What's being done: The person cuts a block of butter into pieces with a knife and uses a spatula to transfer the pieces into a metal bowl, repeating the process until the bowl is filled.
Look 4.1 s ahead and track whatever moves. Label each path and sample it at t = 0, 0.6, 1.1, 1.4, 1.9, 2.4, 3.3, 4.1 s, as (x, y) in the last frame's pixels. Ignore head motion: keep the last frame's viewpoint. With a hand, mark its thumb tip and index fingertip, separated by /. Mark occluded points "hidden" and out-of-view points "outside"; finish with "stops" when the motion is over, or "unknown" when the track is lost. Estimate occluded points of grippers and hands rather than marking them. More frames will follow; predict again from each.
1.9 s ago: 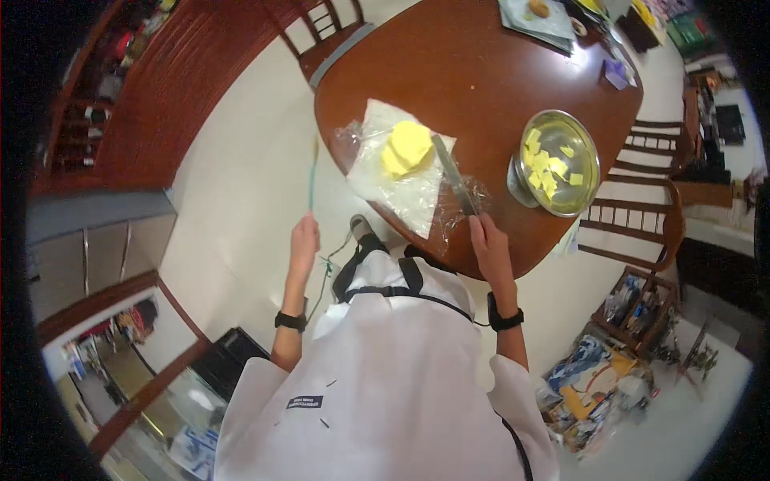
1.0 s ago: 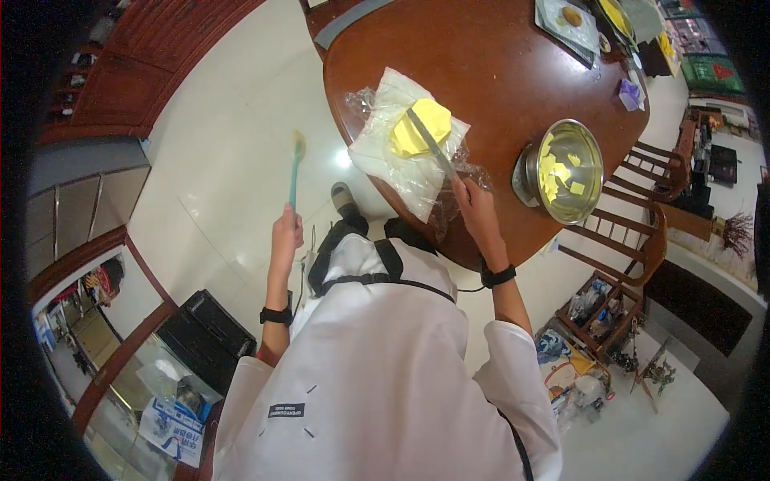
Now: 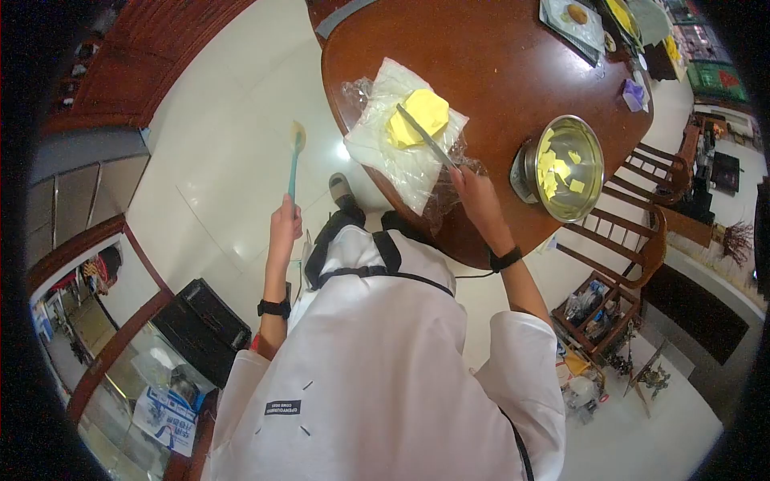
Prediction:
steel kitchen knife: (434, 146) (430, 147) (425, 146) (431, 147) (546, 175) (574, 201) (566, 204) (571, 221)
teal-handled spatula: (292, 174) (298, 179) (302, 181) (303, 173) (502, 196) (553, 222) (563, 223) (540, 196)
small butter slice: hidden hidden (408, 135) (416, 131) (547, 154) (575, 184) hidden hidden
left hand: (286, 193)/(298, 216) (291, 198)/(302, 221) (294, 200)/(303, 223) (292, 195)/(298, 222) (459, 206)/(434, 242) (522, 230)/(499, 259) (553, 218)/(536, 237) (522, 213)/(512, 202)
right hand: (452, 172)/(460, 179) (443, 171)/(452, 182) (438, 167)/(449, 179) (450, 170)/(455, 200) (547, 207)/(534, 223) (571, 232)/(557, 240) (567, 232)/(562, 243) (571, 242)/(567, 255)

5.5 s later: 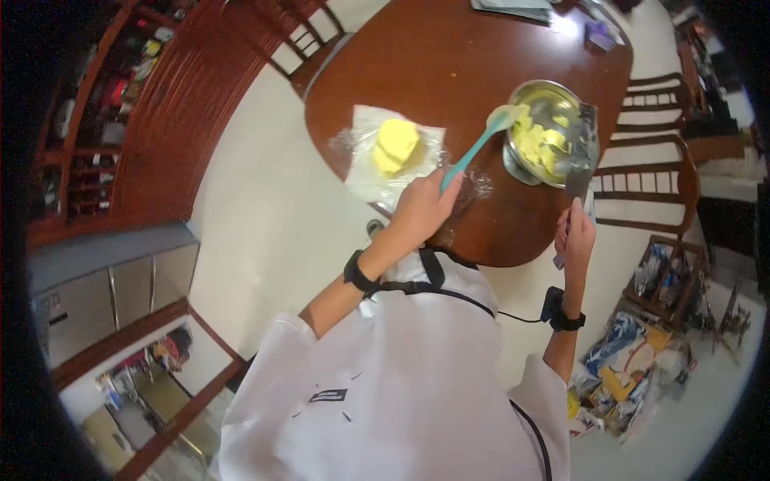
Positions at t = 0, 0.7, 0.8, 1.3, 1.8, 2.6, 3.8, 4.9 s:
steel kitchen knife: (580, 174) (404, 167) (403, 169) (414, 159) (412, 161) (412, 162) (431, 144) (552, 160)
teal-handled spatula: (470, 154) (294, 213) (296, 211) (297, 207) (303, 208) (304, 210) (336, 178) (529, 178)
small butter slice: hidden hidden hidden hidden hidden (397, 158) (417, 130) (544, 142)
left hand: (457, 177)/(439, 189) (296, 229)/(311, 249) (297, 228)/(312, 249) (301, 224)/(314, 246) (306, 225)/(319, 245) (307, 228)/(320, 248) (325, 219)/(330, 248) (501, 207)/(480, 242)
right hand: (574, 200)/(560, 224) (428, 185)/(439, 194) (425, 186)/(436, 195) (434, 176)/(446, 188) (433, 178)/(447, 189) (431, 180)/(447, 190) (446, 166)/(455, 196) (560, 194)/(557, 209)

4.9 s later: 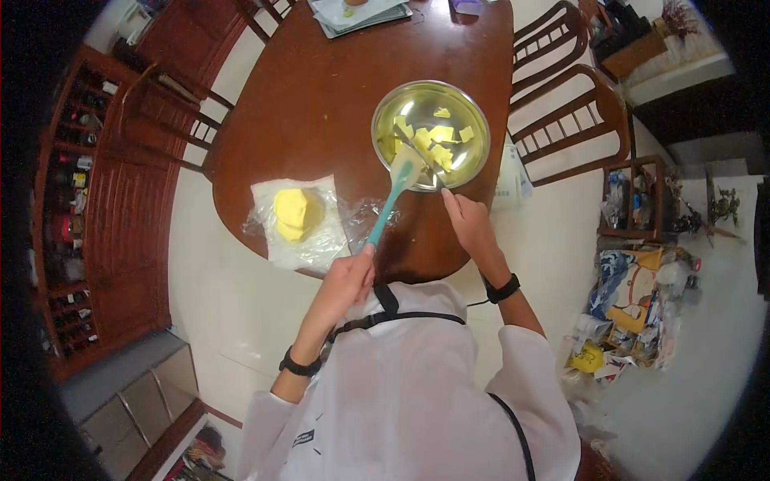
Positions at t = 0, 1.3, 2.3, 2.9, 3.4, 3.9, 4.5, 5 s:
steel kitchen knife: (427, 166) (464, 175) (469, 161) (298, 227) stops
teal-handled spatula: (389, 207) (384, 175) (325, 193) (226, 306) (224, 310) (222, 312) (222, 313) (230, 307)
left hand: (369, 247)/(363, 285) (371, 204)/(357, 207) (313, 235)/(308, 256) (234, 324)/(253, 336) (231, 327)/(250, 339) (230, 329)/(247, 342) (230, 329)/(247, 342) (236, 324)/(253, 341)
right hand: (446, 196)/(454, 209) (486, 197)/(492, 215) (479, 184)/(472, 216) (318, 242)/(338, 252) (313, 241)/(335, 252) stops

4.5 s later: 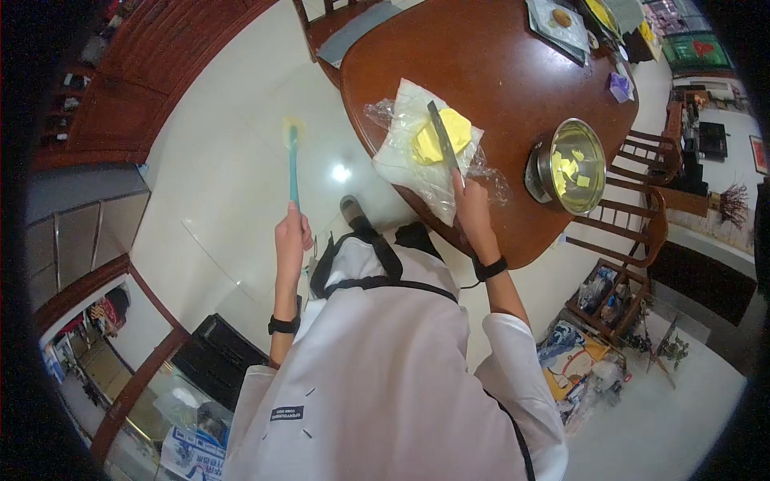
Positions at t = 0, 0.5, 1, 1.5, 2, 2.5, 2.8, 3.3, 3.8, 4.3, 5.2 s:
steel kitchen knife: (446, 148) (442, 147) (450, 153) (534, 175) (583, 198) (583, 198) (593, 208) (594, 203) (593, 204) (596, 212) (460, 154)
teal-handled spatula: (294, 177) (310, 176) (310, 173) (499, 186) (574, 211) (589, 206) (572, 178) (568, 189) (569, 182) (556, 179) (303, 187)
small butter slice: hidden (431, 136) (439, 132) (532, 150) (585, 184) hidden hidden hidden hidden hidden hidden
left hand: (291, 203)/(303, 229) (305, 201)/(312, 232) (304, 203)/(311, 234) (458, 210)/(437, 242) (551, 217)/(530, 238) (574, 202)/(560, 214) (562, 195)/(539, 195) (554, 207)/(540, 202) (556, 200)/(537, 200) (548, 193)/(525, 193) (300, 205)/(313, 232)
right hand: (455, 173)/(459, 192) (448, 172)/(453, 189) (454, 175)/(456, 196) (536, 201)/(522, 228) (581, 225)/(570, 236) (590, 223)/(587, 230) (594, 225)/(584, 233) (594, 220)/(585, 233) (599, 222)/(581, 240) (601, 231)/(580, 249) (482, 181)/(482, 197)

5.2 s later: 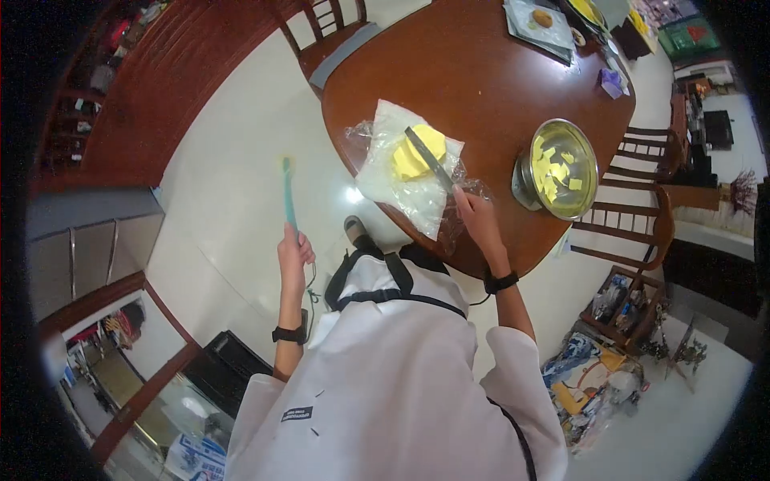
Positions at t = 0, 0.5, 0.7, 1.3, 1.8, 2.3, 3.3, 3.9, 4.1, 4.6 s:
steel kitchen knife: (436, 166) (432, 166) (433, 167) (432, 170) (422, 172) (471, 164) (568, 205) (580, 212) (577, 213) (588, 202)
teal-handled spatula: (289, 204) (288, 200) (289, 200) (301, 205) (299, 211) (390, 181) (568, 231) (548, 194) (549, 196) (508, 186)
small butter slice: hidden hidden hidden hidden (410, 165) (463, 150) hidden hidden hidden hidden
left hand: (286, 221)/(299, 245) (285, 218)/(296, 243) (285, 219)/(297, 243) (299, 227)/(313, 250) (297, 231)/(313, 253) (360, 219)/(353, 253) (550, 229)/(527, 245) (532, 214)/(518, 209) (532, 217)/(518, 214) (490, 209)/(471, 219)
right hand: (458, 190)/(462, 207) (455, 188)/(461, 204) (455, 189)/(462, 204) (452, 191)/(456, 195) (437, 193)/(449, 202) (484, 184)/(479, 216) (577, 229)/(572, 241) (587, 239)/(581, 255) (583, 236)/(581, 253) (590, 225)/(572, 244)

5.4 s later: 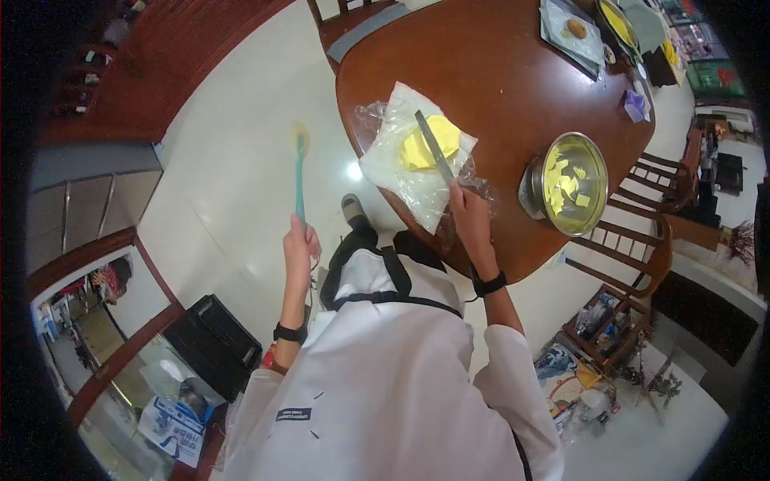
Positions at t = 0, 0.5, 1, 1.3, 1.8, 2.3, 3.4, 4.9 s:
steel kitchen knife: (439, 158) (437, 157) (439, 159) (434, 160) (430, 161) (454, 164) (595, 219) (585, 244)
teal-handled spatula: (300, 188) (297, 176) (300, 177) (303, 179) (307, 179) (366, 172) (579, 246) (554, 224)
small butter slice: hidden hidden hidden hidden (420, 152) (444, 149) (593, 207) hidden
left hand: (293, 213)/(304, 243) (290, 200)/(298, 230) (293, 202)/(301, 232) (295, 203)/(305, 232) (299, 203)/(308, 232) (339, 199)/(335, 233) (550, 258)/(524, 287) (530, 249)/(510, 246)
right hand: (453, 184)/(456, 203) (450, 185)/(456, 204) (450, 184)/(455, 199) (446, 184)/(456, 200) (437, 184)/(445, 195) (467, 185)/(468, 222) (592, 246)/(573, 261) (589, 272)/(583, 280)

